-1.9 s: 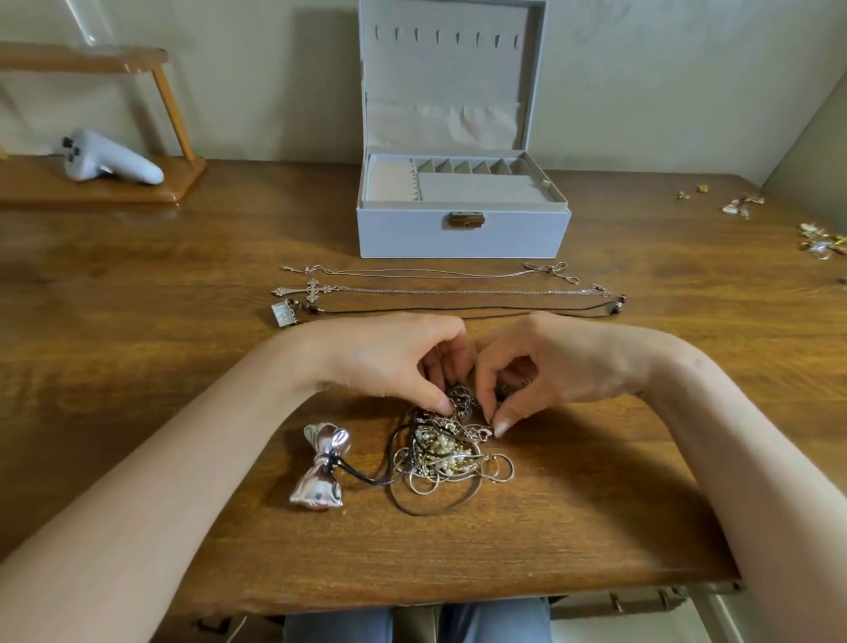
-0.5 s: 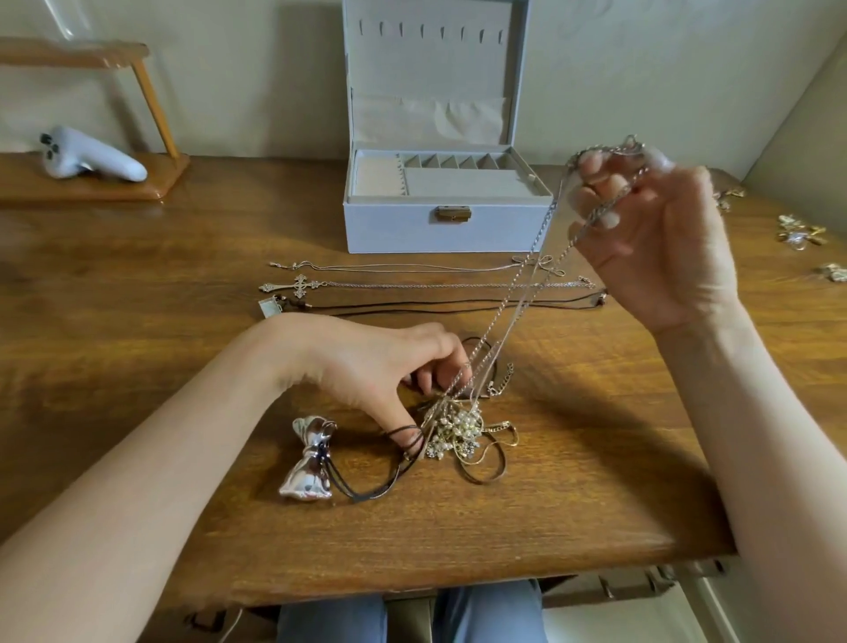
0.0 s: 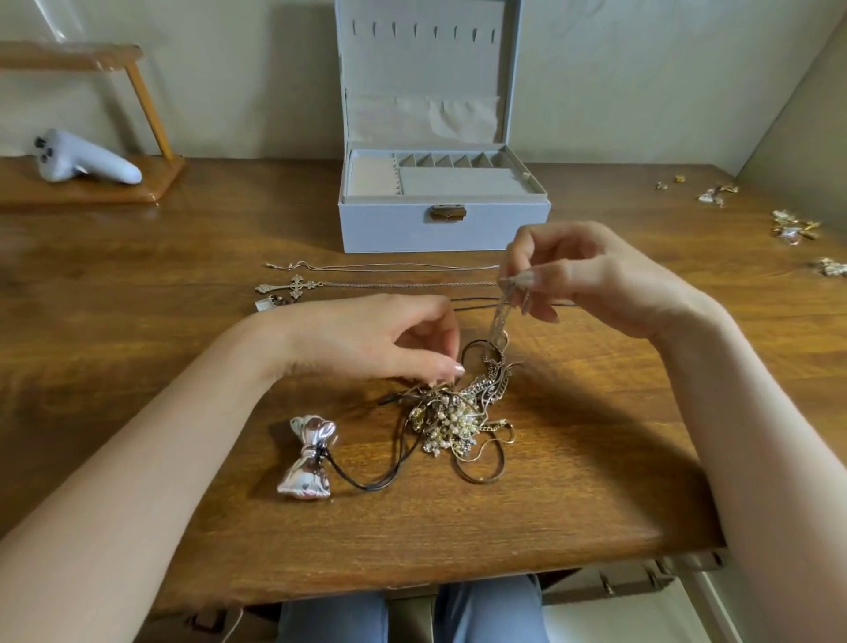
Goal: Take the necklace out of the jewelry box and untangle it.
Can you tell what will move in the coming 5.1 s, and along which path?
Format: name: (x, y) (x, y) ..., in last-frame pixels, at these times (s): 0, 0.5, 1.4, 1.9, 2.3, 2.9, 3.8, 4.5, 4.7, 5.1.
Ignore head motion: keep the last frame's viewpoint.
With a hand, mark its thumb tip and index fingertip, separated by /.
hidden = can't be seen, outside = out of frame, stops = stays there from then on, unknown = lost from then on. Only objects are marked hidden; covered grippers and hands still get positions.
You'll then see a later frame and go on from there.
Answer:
silver layered chain necklace: (496, 351) (497, 370) (497, 359) (486, 385) (496, 367) (499, 362) (493, 368) (477, 282) (458, 278) (450, 278)
gold snake chain necklace: (466, 431) (460, 432) (446, 415) (433, 380) (435, 364) (439, 325) (448, 367) (482, 430) stops
pearl bead necklace: (446, 422) (445, 433) (442, 430) (439, 427) (438, 424) (436, 406) (428, 396) (446, 432) stops
left hand: (465, 381)/(463, 366) (441, 413)/(445, 416) (431, 403)/(429, 421) (432, 361)/(434, 336) (426, 342)/(440, 322) (444, 304)/(446, 298) (462, 355)/(454, 339) (484, 314)/(467, 280) (485, 314)/(460, 269) (431, 274)/(458, 265)
right hand: (516, 289)/(524, 286) (502, 359)/(501, 348) (477, 321)/(490, 307) (441, 368)/(439, 355) (452, 346)/(459, 342) (483, 297)/(484, 295) (499, 384)/(492, 353) (476, 275)/(488, 274) (453, 284)/(468, 284) (479, 280)/(477, 262)

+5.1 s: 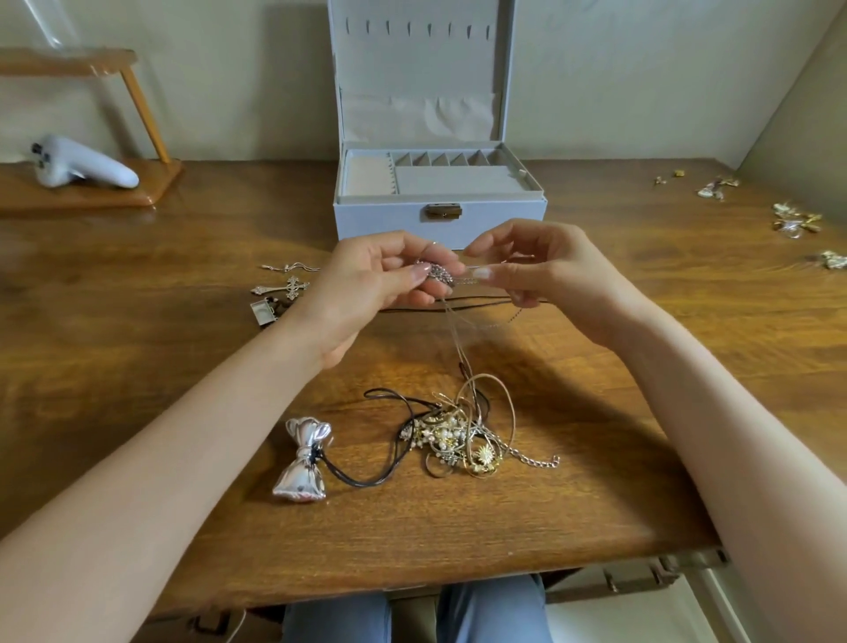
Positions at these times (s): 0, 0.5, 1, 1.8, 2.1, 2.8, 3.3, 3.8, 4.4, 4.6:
silver layered chain necklace: (445, 277) (451, 316) (446, 321) (493, 286) (489, 266) (562, 226) (501, 278) (451, 275) (446, 333) (441, 339)
gold snake chain necklace: (479, 431) (479, 431) (479, 431) (490, 378) (490, 359) (462, 405) stops
pearl bead necklace: (442, 432) (442, 432) (442, 432) (469, 390) (474, 372) (439, 425) stops
small silver link chain: hidden hidden hidden (439, 435) (445, 431) (443, 461) stops
left hand: (426, 274)/(453, 264) (424, 263)/(433, 255) (439, 239)/(457, 211) (433, 283)/(447, 253) (466, 334)/(466, 305) (455, 405)/(458, 393) (477, 309)/(481, 246) (430, 250)/(446, 274) (367, 318)/(362, 316) (350, 335)/(344, 329)
right hand: (474, 279)/(472, 260) (523, 216)/(520, 235) (466, 314)/(474, 318) (494, 288)/(475, 296) (490, 259)/(471, 274) (560, 188)/(542, 197) (497, 245)/(475, 265) (496, 247)/(496, 272) (530, 327)/(520, 324) (539, 327)/(537, 325)

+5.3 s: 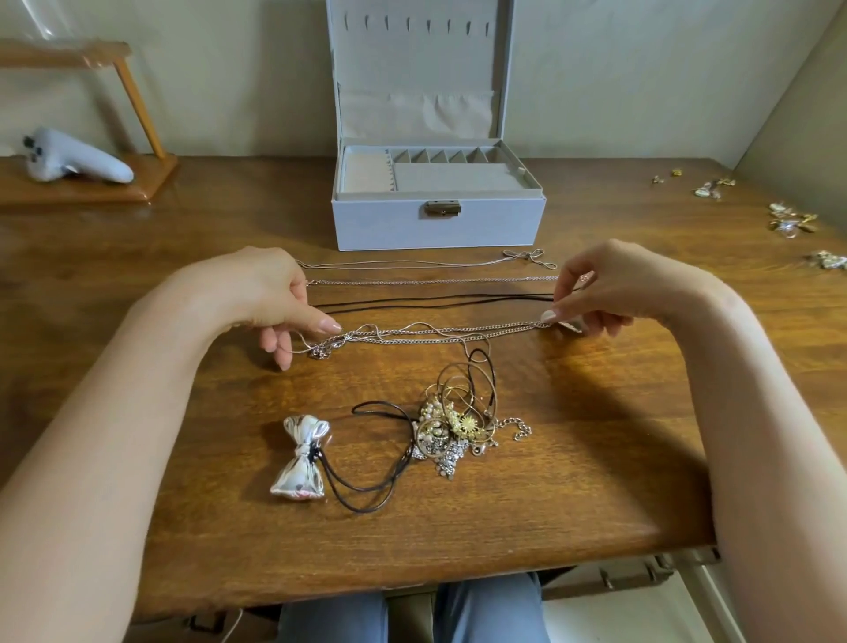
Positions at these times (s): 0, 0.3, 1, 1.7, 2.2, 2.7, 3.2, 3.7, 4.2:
silver layered chain necklace: (430, 333) (425, 334) (407, 331) stops
gold snake chain necklace: (463, 404) (463, 404) (463, 404) (463, 404) (444, 437) (431, 410) (414, 344) (391, 298) (394, 296)
pearl bead necklace: (434, 426) (434, 426) (434, 426) (434, 426) (427, 447) (414, 404) (406, 335) (376, 289) (377, 290)
left hand: (350, 323)/(311, 329) (317, 335)/(302, 327) (344, 356)/(342, 336) (382, 344)/(369, 333) (422, 460)/(427, 440) (412, 424)/(430, 394) (400, 326)/(411, 314) (366, 274)/(377, 265) (377, 272)/(375, 271)
right hand: (541, 319)/(559, 312) (529, 287)/(547, 290) (469, 352)/(461, 354) (469, 377)/(458, 373) (467, 320)/(452, 320) (442, 358)/(444, 348) (436, 362)/(441, 359) (456, 347)/(434, 294) (490, 418)/(459, 437)

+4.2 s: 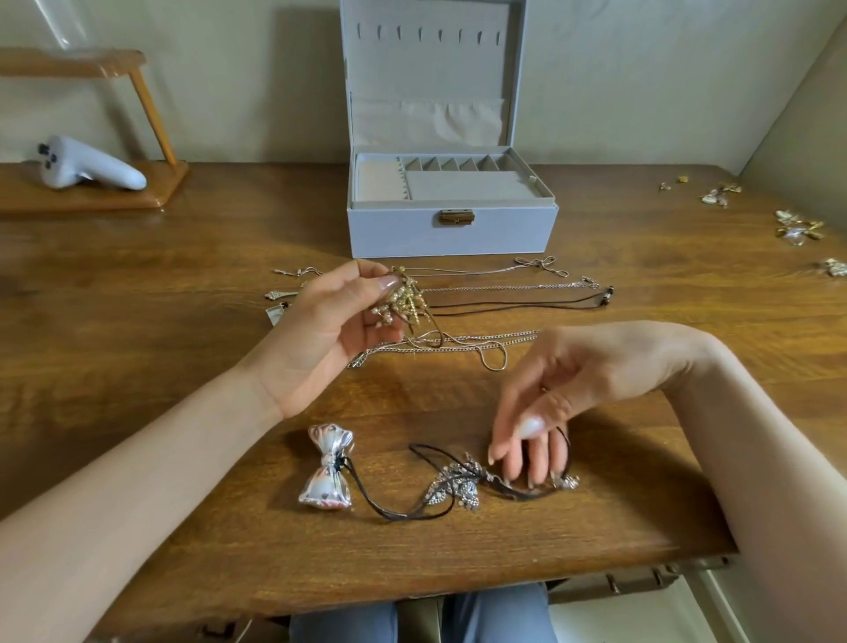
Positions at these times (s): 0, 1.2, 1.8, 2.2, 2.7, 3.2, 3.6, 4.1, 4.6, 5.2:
gold snake chain necklace: (413, 305) (462, 302) (469, 295) (457, 298) (450, 349) (437, 341) (432, 334) (432, 331) (431, 346) (441, 349)
pearl bead necklace: (397, 300) (417, 345) (423, 360) (424, 351) (449, 304) (452, 320) (447, 339) (450, 320) (440, 320) (451, 306)
left hand: (400, 283)/(397, 282) (430, 320)/(431, 314) (451, 334)/(449, 294) (414, 344)/(434, 289) (436, 303)/(454, 314) (444, 326)/(427, 290) (448, 327)/(445, 320) (456, 334)/(438, 329) (436, 329)/(427, 327) (422, 323)/(419, 311)
right hand: (514, 428)/(482, 447) (497, 261)/(509, 279) (479, 305)/(477, 272) (455, 315)/(468, 251) (437, 327)/(463, 302) (451, 298)/(465, 314) (455, 309)/(461, 319) (441, 345)/(442, 315) (450, 329)/(467, 319) (472, 309)/(494, 293)

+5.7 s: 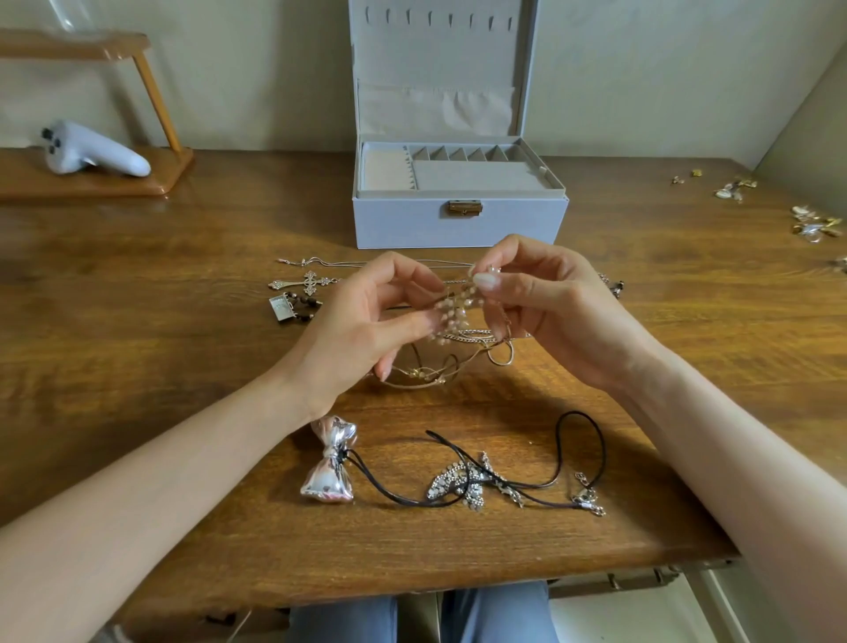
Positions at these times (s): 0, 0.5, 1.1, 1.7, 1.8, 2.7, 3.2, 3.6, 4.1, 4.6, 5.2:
gold snake chain necklace: (434, 365) (439, 348) (455, 370) (440, 361) (439, 358) (452, 361) (451, 357) (447, 308) (449, 318) (447, 305) (443, 346)
pearl bead necklace: (455, 312) (473, 300) (467, 320) (455, 311) (456, 308) (453, 318) (458, 319) (464, 352) (459, 344) (470, 349) (449, 430)
left hand: (446, 313)/(440, 296) (441, 310)/(439, 314) (482, 341)/(459, 319) (446, 319)/(433, 307) (438, 316)/(433, 306) (438, 329)/(440, 301) (426, 294)/(436, 292) (408, 263)/(454, 309) (416, 272)/(465, 310) (416, 264)/(468, 296) (426, 272)/(465, 326)
right hand: (474, 288)/(487, 282) (499, 270)/(500, 255) (480, 295)/(475, 274) (452, 342)/(453, 305) (459, 336)/(469, 307) (454, 334)/(460, 303) (468, 345)/(459, 293) (475, 325)/(467, 296) (477, 301)/(479, 277) (470, 319)/(465, 295) (483, 296)/(489, 283)

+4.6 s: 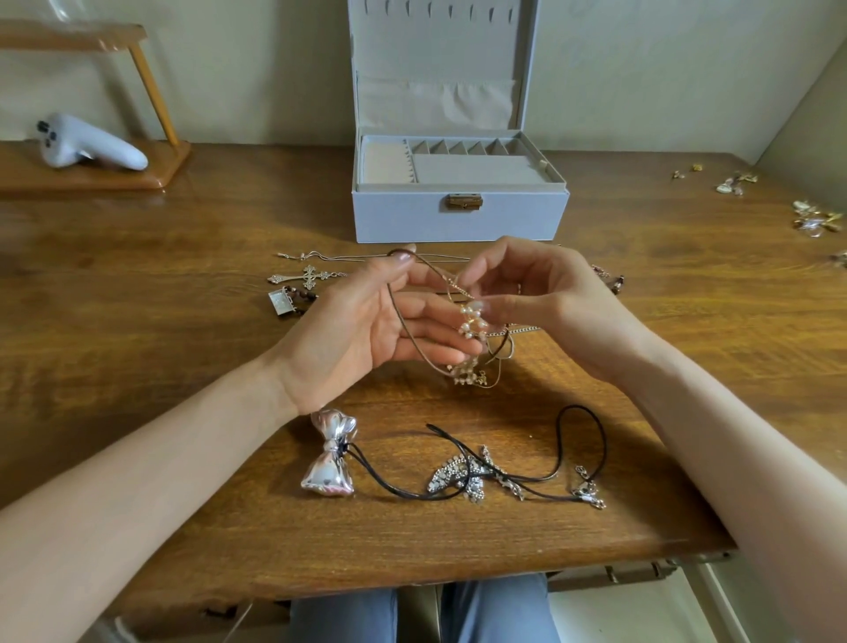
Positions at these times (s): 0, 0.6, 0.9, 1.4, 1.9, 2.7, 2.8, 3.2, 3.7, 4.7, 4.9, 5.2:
gold snake chain necklace: (447, 298) (444, 339) (435, 357) (429, 339) (441, 356) (423, 343) (430, 325) (419, 260) (448, 250) (455, 219) (459, 244) (454, 239)
pearl bead necklace: (470, 342) (449, 423) (449, 423) (439, 377) (498, 366) (490, 471) stops
left hand: (416, 256)/(468, 289) (426, 265)/(465, 318) (422, 285)/(439, 276) (419, 292)/(449, 275) (404, 296)/(447, 274) (374, 257)/(400, 227) (366, 234)/(396, 232) (335, 192)/(436, 295) (359, 227)/(372, 220) (345, 213)/(349, 211) (365, 234)/(374, 224) (371, 215)/(372, 212)
right hand: (470, 312)/(465, 288) (483, 289)/(489, 276) (465, 328)/(474, 291) (439, 378)/(439, 357) (499, 364)/(493, 343) (481, 277)/(479, 287) (494, 254)/(490, 268) (523, 223)/(518, 238) (529, 243)/(535, 220) (572, 215)/(563, 200) (572, 231)/(553, 216) (569, 226)/(549, 215)

